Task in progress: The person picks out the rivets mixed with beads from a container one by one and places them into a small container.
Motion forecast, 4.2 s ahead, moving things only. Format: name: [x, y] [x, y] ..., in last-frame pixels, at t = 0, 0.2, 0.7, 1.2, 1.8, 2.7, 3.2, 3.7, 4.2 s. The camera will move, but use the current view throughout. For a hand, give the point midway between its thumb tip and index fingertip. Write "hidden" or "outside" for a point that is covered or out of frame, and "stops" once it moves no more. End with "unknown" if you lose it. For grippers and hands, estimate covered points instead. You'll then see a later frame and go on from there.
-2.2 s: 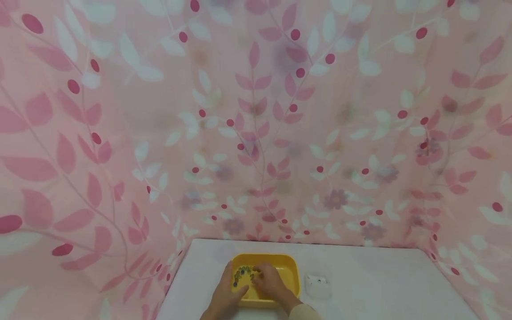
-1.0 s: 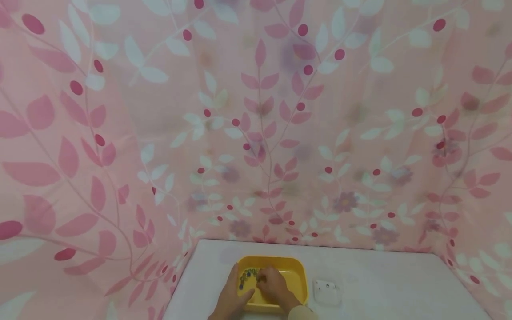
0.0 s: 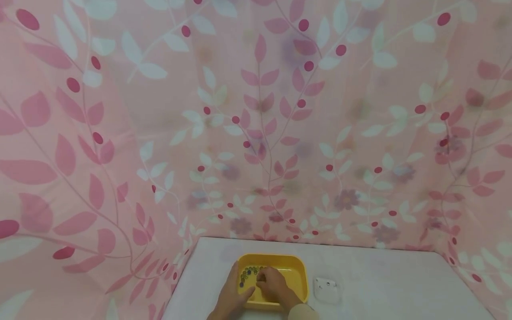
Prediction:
small metal rivet: hidden hidden hidden hidden [259, 282] [263, 285] [265, 281] [266, 275] [266, 269]
right hand: [255, 285] [255, 285] [256, 286] [256, 285] [257, 288] [263, 289] [263, 283] [264, 281] [265, 273]

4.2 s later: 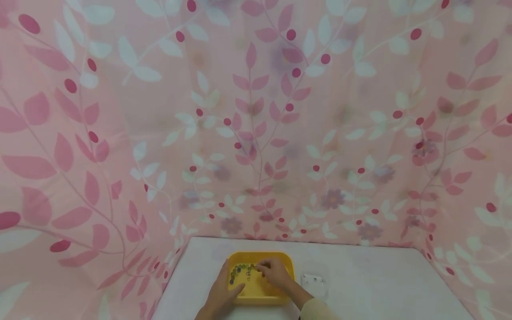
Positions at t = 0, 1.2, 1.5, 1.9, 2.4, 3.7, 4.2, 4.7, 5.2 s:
small metal rivet: [256, 266] [286, 258] [293, 257] [303, 258] [311, 261] [317, 270] stops
right hand: [255, 269] [283, 260] [291, 258] [302, 259] [310, 262] [316, 271] stops

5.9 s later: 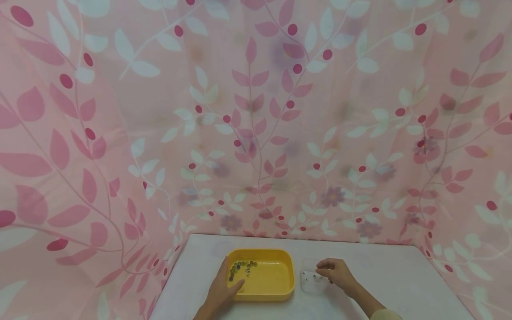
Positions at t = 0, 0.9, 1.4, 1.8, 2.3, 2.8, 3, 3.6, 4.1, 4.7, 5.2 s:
right hand: [316, 271] [316, 265] [318, 254] [318, 252] [308, 255] [295, 255] [290, 253] [282, 255] [276, 260] [267, 263] [263, 264]

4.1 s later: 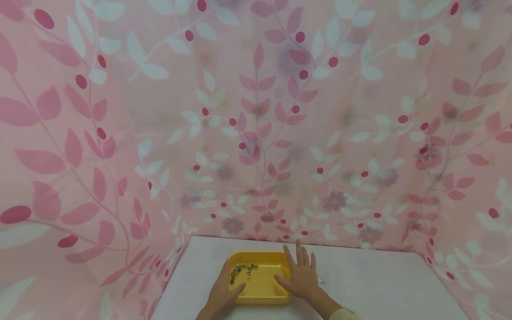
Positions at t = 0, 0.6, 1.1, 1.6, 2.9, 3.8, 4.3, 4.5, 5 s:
right hand: [278, 263] [269, 266] [265, 267] [260, 266] [253, 280] [248, 277] [247, 278] stops

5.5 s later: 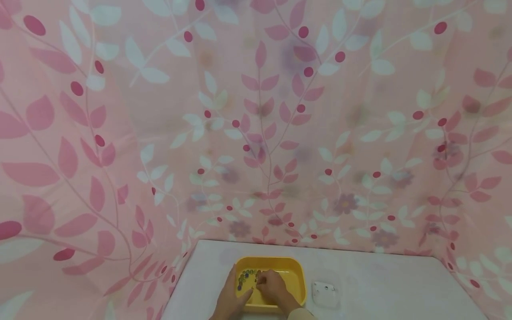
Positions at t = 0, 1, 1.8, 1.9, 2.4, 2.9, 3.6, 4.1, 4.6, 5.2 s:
small metal rivet: hidden hidden hidden hidden [260, 286] [258, 286] [269, 281] [271, 273] [281, 269] [305, 269]
right hand: [255, 289] [259, 290] [259, 291] [260, 291] [261, 290] [258, 288] [267, 284] [270, 275] [279, 272] [304, 272]

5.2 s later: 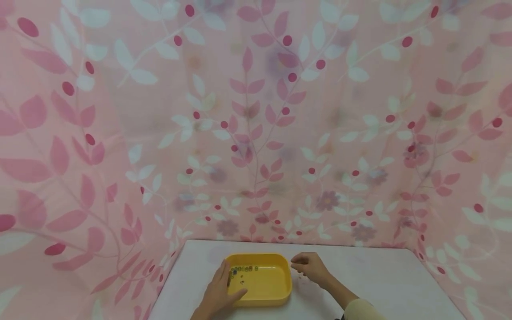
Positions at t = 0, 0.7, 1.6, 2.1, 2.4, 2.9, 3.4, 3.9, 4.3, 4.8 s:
small metal rivet: [290, 263] [306, 268] [308, 269] stops
right hand: [290, 266] [305, 270] stops

